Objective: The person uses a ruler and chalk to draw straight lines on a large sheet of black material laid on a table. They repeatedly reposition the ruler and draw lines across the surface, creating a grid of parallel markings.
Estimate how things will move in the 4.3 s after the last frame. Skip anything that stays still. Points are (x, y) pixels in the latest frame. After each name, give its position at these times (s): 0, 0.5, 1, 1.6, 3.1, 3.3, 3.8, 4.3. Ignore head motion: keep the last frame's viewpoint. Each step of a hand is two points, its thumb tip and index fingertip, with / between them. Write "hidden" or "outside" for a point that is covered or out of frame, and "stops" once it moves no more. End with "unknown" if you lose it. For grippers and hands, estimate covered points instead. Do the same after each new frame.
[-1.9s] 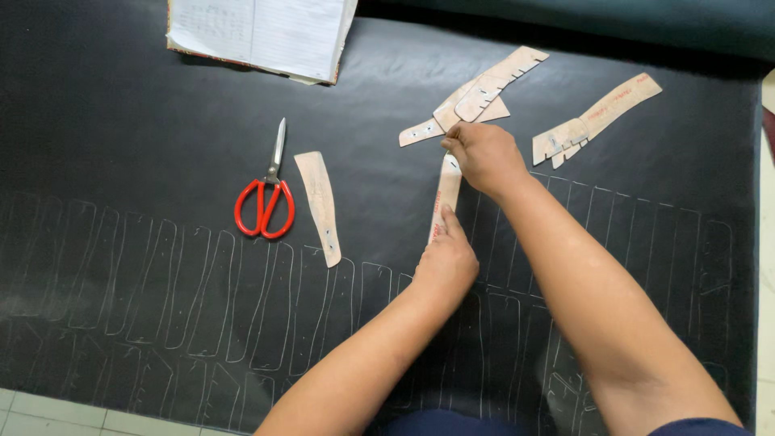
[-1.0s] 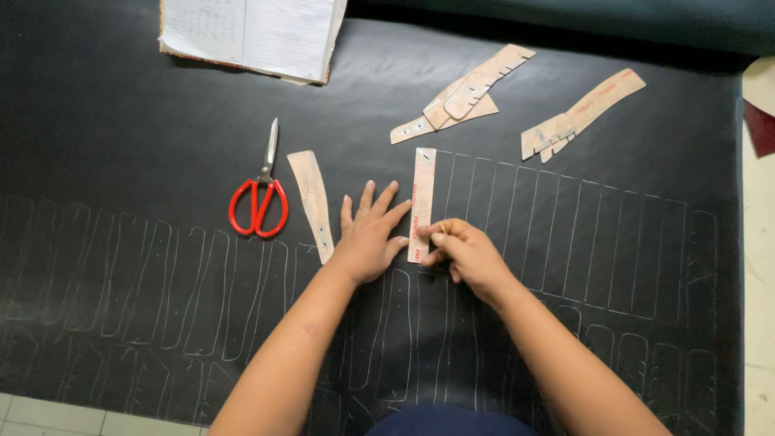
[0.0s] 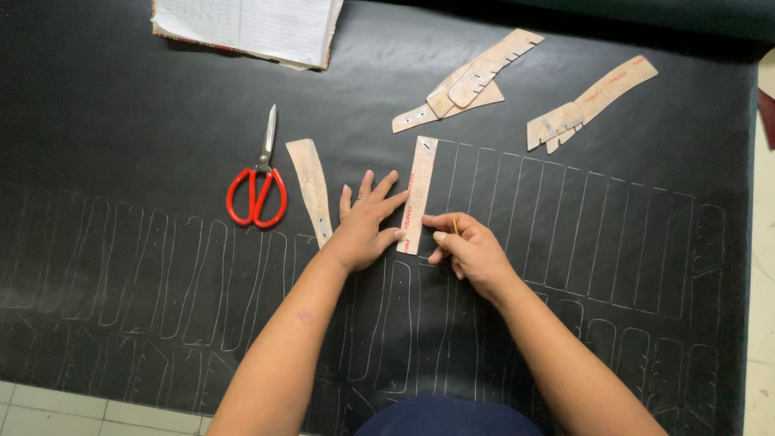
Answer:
thin gold marking pen: (455, 226) (453, 226) (453, 228) (443, 246) hidden hidden (423, 120) (460, 149)
left hand: (400, 238)/(407, 195) (400, 237)/(408, 194) (402, 238)/(408, 194) (403, 235)/(412, 193) (461, 256)/(467, 224) (452, 226)/(445, 211) (440, 221)/(418, 186) (420, 230)/(422, 212)
right hand: (438, 234)/(427, 223) (437, 236)/(427, 222) (437, 237)/(428, 224) (445, 228)/(432, 229) (397, 226)/(403, 223) (408, 170)/(414, 169) (420, 121)/(425, 120) (464, 149)/(460, 159)

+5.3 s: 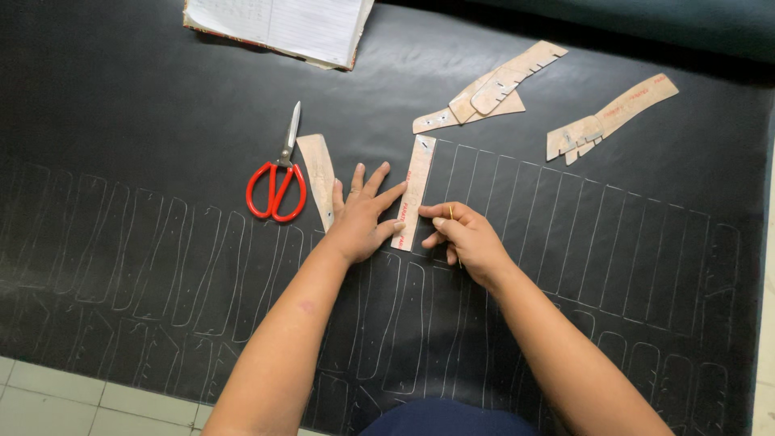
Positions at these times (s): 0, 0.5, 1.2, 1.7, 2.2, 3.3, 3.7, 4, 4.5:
thin gold marking pen: (451, 213) (451, 214) (451, 216) (451, 248) (411, 252) (392, 223) (422, 129) (430, 118) hidden
left hand: (400, 229)/(405, 186) (401, 230)/(405, 188) (402, 230)/(406, 187) (402, 230)/(407, 188) (404, 231)/(408, 190) (451, 241)/(453, 212) (439, 217)/(423, 188) (437, 220)/(422, 189) (425, 217)/(417, 185)
right hand: (438, 219)/(423, 212) (436, 221)/(422, 214) (437, 224)/(423, 214) (447, 216)/(433, 218) (416, 257)/(411, 248) (392, 223)/(397, 222) (418, 133)/(424, 136) (426, 118)/(433, 124) (478, 212)/(470, 196)

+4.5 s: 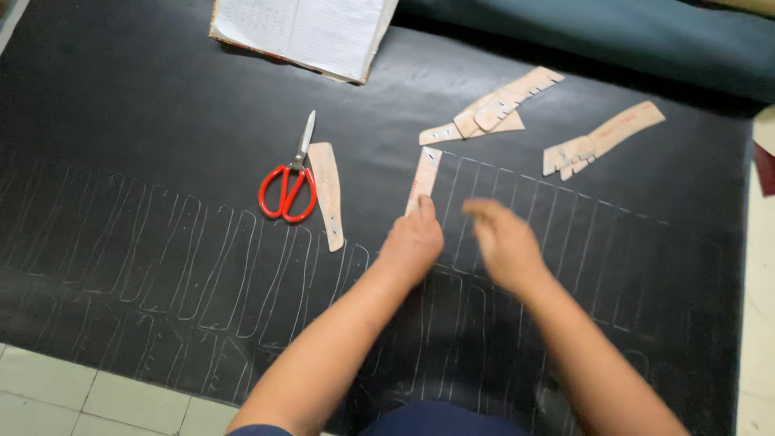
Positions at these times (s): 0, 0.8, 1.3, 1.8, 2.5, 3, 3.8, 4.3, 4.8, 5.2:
thin gold marking pen: hidden hidden (482, 334) hidden hidden hidden (467, 311) hidden hidden hidden
large black leather sheet: (385, 218) (385, 218) (385, 218) (360, 208) (353, 211) (351, 214) (355, 220) stops
red-handled scissors: (295, 171) (295, 171) (295, 171) (295, 171) (295, 171) (295, 171) (304, 172) (272, 160) stops
curved tapered cardboard template: (328, 194) (328, 194) (328, 194) (328, 194) (328, 194) (328, 194) (334, 191) (294, 175) (295, 184) (295, 184)
left hand: (426, 227)/(419, 197) (352, 337)/(341, 286) (339, 343)/(339, 296) (155, 314)/(178, 336) (158, 315)/(165, 339) (164, 327)/(174, 350) (331, 242)/(344, 217) (329, 243)/(334, 210) (383, 247)/(408, 224) (381, 253)/(405, 211)
right hand: (477, 223)/(470, 208) (468, 281)/(483, 244) (470, 335)/(479, 336) (537, 420)/(528, 427) (526, 414)/(525, 434) (508, 425)/outside (451, 310)/(462, 298) (411, 262)/(422, 234) (465, 184)/(476, 169) (462, 190)/(472, 185)

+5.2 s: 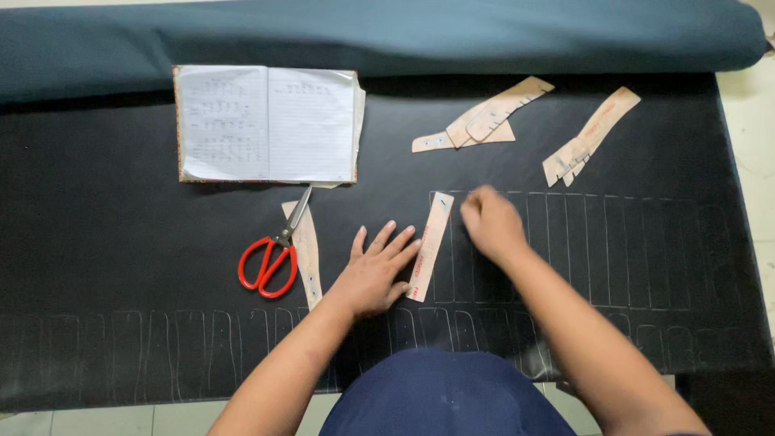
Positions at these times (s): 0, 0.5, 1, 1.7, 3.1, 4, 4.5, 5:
straight cardboard ruler strip: (430, 246) (425, 249) (420, 266) (426, 246) stops
thin gold marking pen: hidden (450, 243) (452, 251) (455, 263) (453, 266) (437, 304) (432, 304) (443, 302)
left hand: (407, 290)/(417, 243) (415, 295)/(418, 235) (396, 274)/(396, 256) (418, 289)/(420, 238) stops
right hand: (463, 205)/(470, 196) (438, 251)/(436, 227) (458, 262)/(462, 240) (445, 269)/(438, 248) (442, 279)/(432, 250) (441, 308)/(433, 300) (438, 309)/(427, 301) (445, 307)/(443, 299)

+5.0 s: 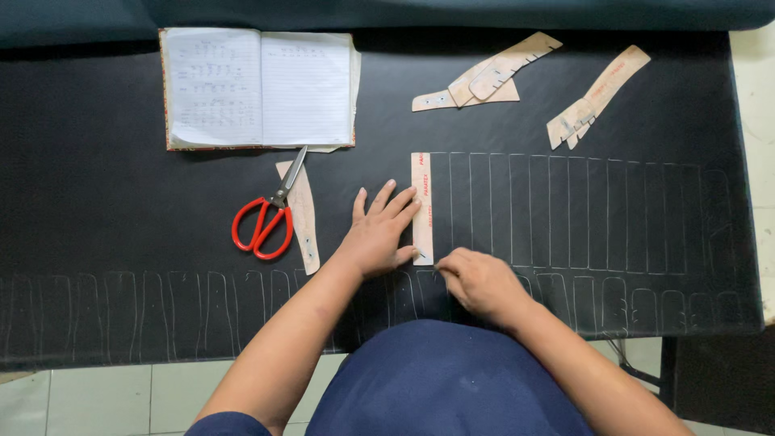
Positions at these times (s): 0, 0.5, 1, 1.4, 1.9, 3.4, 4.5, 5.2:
straight cardboard ruler strip: (423, 208) (428, 203) (431, 202) (427, 206) (427, 206) (405, 208) stops
thin gold marking pen: (440, 268) (417, 246) (416, 245) (420, 140) (458, 136) (445, 225) (412, 260) (427, 264)
left hand: (414, 256)/(419, 200) (463, 278)/(463, 262) (469, 275)/(466, 261) (454, 240)/(445, 237) (445, 247)/(438, 240) (395, 251)/(394, 204) (400, 251)/(405, 214) (401, 250)/(405, 213)
right hand: (442, 272)/(440, 265) (415, 249)/(420, 247) (415, 246)/(419, 244) (414, 143)/(418, 139) (455, 134)/(457, 134) (435, 232)/(425, 231) (415, 268)/(411, 262) (426, 269)/(426, 262)

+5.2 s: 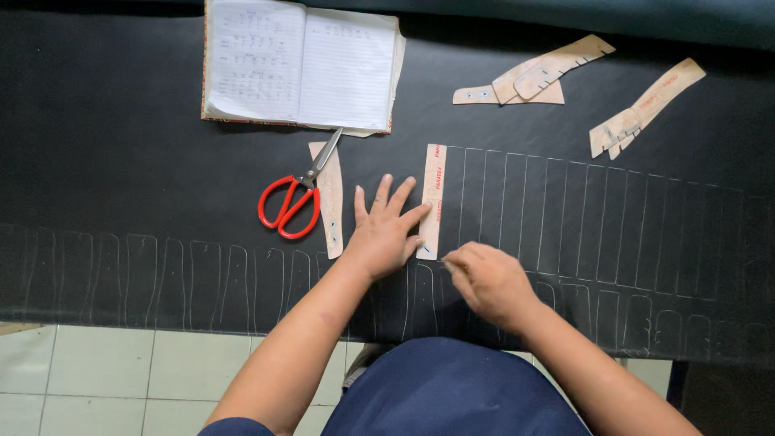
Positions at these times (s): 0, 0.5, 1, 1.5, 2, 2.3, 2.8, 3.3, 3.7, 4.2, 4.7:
straight cardboard ruler strip: (431, 202) (436, 199) (432, 202) (432, 203) (418, 195) (412, 189) (407, 193) (412, 193) (382, 189) (388, 191) (394, 190)
thin gold marking pen: (447, 262) (418, 239) (428, 160) (451, 140) (520, 275) (578, 295) (562, 287) (511, 265) (484, 260) (489, 258) hidden
left hand: (419, 244)/(427, 207) (478, 266)/(477, 239) (460, 218)/(448, 178) (455, 227)/(431, 195) (422, 235)/(418, 228) (414, 238)/(415, 217) (411, 252)/(412, 214) (417, 251)/(424, 220) (392, 246)/(394, 212) (378, 247)/(390, 210) (377, 232)/(386, 198)
right hand: (446, 266)/(446, 259) (416, 244)/(420, 241) (428, 163)/(430, 165) (447, 141)/(449, 137) (518, 282)/(519, 272) (572, 296)/(579, 295) (557, 292)/(562, 284) (506, 271)/(511, 254) (477, 265)/(486, 245) (482, 264)/(493, 243) (451, 259)/(457, 237)

